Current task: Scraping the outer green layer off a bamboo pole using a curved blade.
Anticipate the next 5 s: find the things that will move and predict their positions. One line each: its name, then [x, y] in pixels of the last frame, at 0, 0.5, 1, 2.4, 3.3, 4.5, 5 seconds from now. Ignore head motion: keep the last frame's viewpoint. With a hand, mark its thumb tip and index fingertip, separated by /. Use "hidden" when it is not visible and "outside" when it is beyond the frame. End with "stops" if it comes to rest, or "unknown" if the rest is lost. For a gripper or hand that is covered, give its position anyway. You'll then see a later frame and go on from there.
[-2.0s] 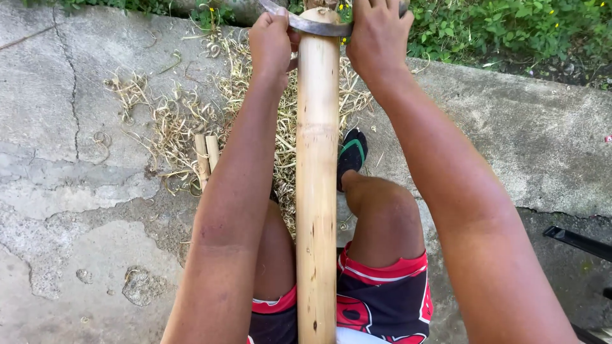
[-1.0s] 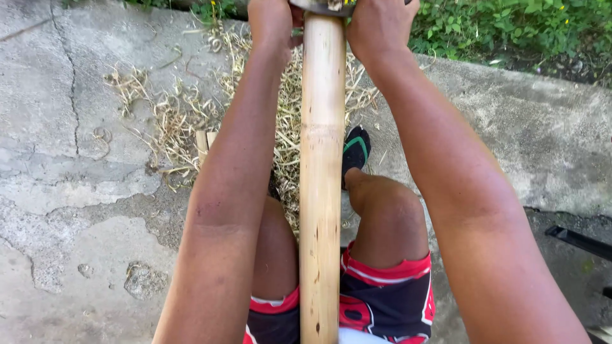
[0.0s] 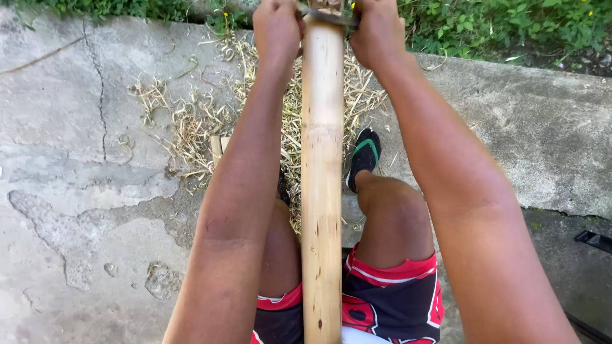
curved metal blade: [327, 17] [324, 18] [326, 37] [322, 34] [321, 29] [325, 11] [324, 29]
left hand: outside/[297, 19] outside/[297, 15] [286, 17]/[294, 33] [340, 98]/[331, 88] [285, 6]/[298, 26] outside/[297, 6] [291, 0]/[302, 22]
right hand: [362, 28]/[357, 17] [358, 27]/[354, 16] [357, 40]/[354, 33] [356, 40]/[356, 24] [353, 32]/[353, 19] [353, 23]/[352, 9] [355, 41]/[353, 27]

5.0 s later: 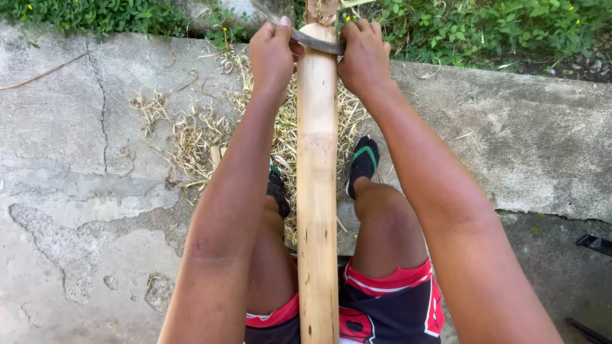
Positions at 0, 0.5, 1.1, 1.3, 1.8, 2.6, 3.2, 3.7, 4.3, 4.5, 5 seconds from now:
thick pale bamboo pole: [317, 193] [317, 193] [317, 193] [317, 193] [317, 193] [317, 193] [313, 194] [304, 201] [317, 187] stops
curved metal blade: [318, 44] [318, 27] [317, 39] [319, 26] [321, 40] [324, 32] [316, 39] [324, 64] [320, 44] [316, 38] [317, 35]
left hand: [284, 18]/[296, 38] [286, 4]/[295, 23] [283, 20]/[293, 38] [284, 7]/[291, 26] [286, 16]/[294, 37] [288, 9]/[300, 31] [341, 155]/[289, 110] [314, 149]/[308, 129] [292, 41]/[298, 48] [290, 31]/[297, 41] [288, 30]/[295, 40]
right hand: [349, 54]/[347, 41] [350, 36]/[346, 21] [349, 44]/[350, 24] [346, 33]/[348, 14] [348, 49]/[345, 39] [352, 42]/[347, 27] [354, 67]/[352, 45] [364, 82]/[362, 59] [360, 49]/[356, 35] [357, 41]/[354, 28] [356, 33]/[353, 27]

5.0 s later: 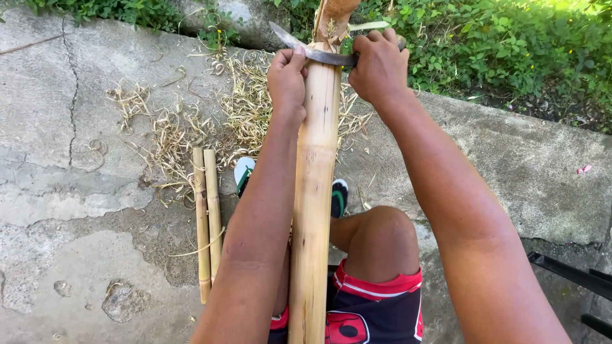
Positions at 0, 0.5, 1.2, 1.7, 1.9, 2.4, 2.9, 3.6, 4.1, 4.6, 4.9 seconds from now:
right hand: [361, 61]/[359, 55] [359, 60]/[356, 53] [360, 60]/[358, 48] [361, 64]/[358, 53] [361, 62]/[360, 49] [357, 71]/[354, 65] [356, 62]/[352, 56] [354, 71]/[353, 58] [355, 75]/[352, 64] [354, 71]/[352, 63] [352, 75]/[349, 68]

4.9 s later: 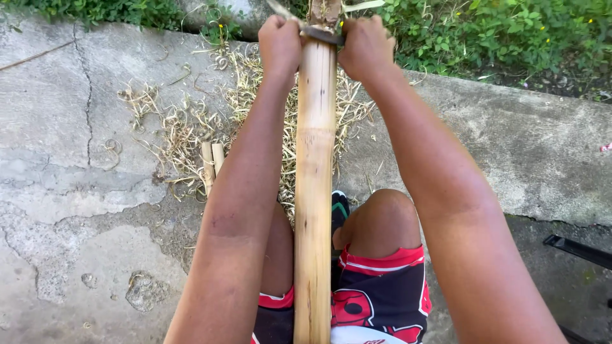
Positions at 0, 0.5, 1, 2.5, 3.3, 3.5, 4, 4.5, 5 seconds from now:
thick pale bamboo pole: [314, 186] [314, 186] [314, 186] [314, 186] [314, 186] [314, 186] [314, 186] [304, 197] [309, 184]
curved metal blade: [319, 34] [320, 36] [315, 41] [322, 34] [325, 42] [326, 43] [332, 29] [319, 54] [326, 48]
left hand: [291, 21]/[295, 31] [295, 18]/[298, 34] [290, 29]/[295, 43] [301, 18]/[305, 32] [307, 24]/[307, 41] [312, 24]/[313, 40] [324, 37]/[311, 30] [334, 141]/[316, 119] [299, 36]/[299, 57]
right hand: [348, 46]/[345, 39] [349, 49]/[344, 40] [349, 54]/[344, 45] [353, 48]/[347, 43] [352, 53]/[345, 48] [349, 57]/[343, 51] [345, 41]/[344, 41] [354, 70]/[354, 52] [358, 63]/[358, 46]

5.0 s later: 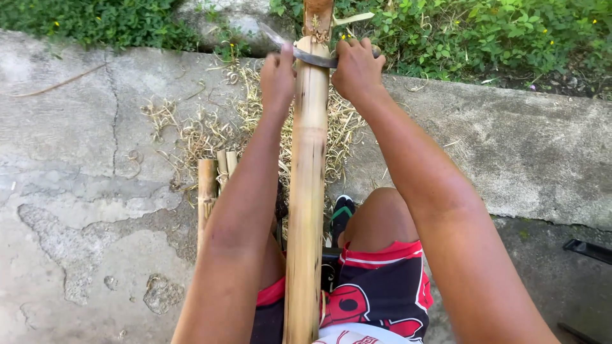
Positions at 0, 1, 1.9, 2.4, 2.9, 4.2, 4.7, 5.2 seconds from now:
thick pale bamboo pole: [306, 191] [306, 191] [306, 191] [306, 191] [306, 191] [310, 200] [305, 207] [304, 204]
curved metal blade: [314, 59] [310, 55] [319, 48] [318, 50] hidden [325, 55] [317, 80] [316, 80]
left hand: [288, 49]/[290, 68] [285, 40]/[292, 54] [295, 25]/[303, 42] [294, 28]/[301, 45] [301, 22]/[304, 36] [339, 125]/[311, 109] [328, 130]/[315, 120] [321, 130]/[313, 120]
right hand: [344, 71]/[343, 57] [342, 60]/[340, 51] [345, 59]/[341, 55] [345, 59]/[339, 55] [348, 48]/[343, 46] [346, 72]/[347, 60] [346, 92]/[344, 77] [349, 90]/[346, 77]

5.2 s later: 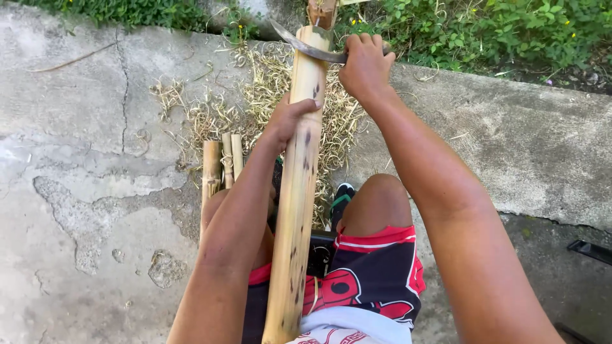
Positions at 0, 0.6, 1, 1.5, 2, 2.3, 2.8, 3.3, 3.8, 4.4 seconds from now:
thick pale bamboo pole: [298, 183] [299, 173] [301, 172] stops
curved metal blade: [316, 53] [321, 37] [318, 41] [318, 37] [319, 45] [319, 28] [318, 28] [322, 32] [325, 17] [325, 22]
left hand: [317, 106]/[311, 96] [318, 102]/[310, 92] [310, 79]/[300, 77] [289, 18]/[296, 34] [292, 31]/[297, 43] [290, 12]/[296, 26] [290, 15]/[297, 25] [293, 8]/[299, 22] outside/[305, 10] outside/[300, 11]
right hand: [351, 64]/[348, 50] [353, 54]/[350, 41] [350, 53]/[348, 39] [351, 50]/[349, 39] [354, 56]/[352, 45] [354, 38]/[351, 23] [354, 36]/[353, 25] [352, 47]/[347, 37] [354, 32]/[352, 19] [352, 31]/[352, 21]

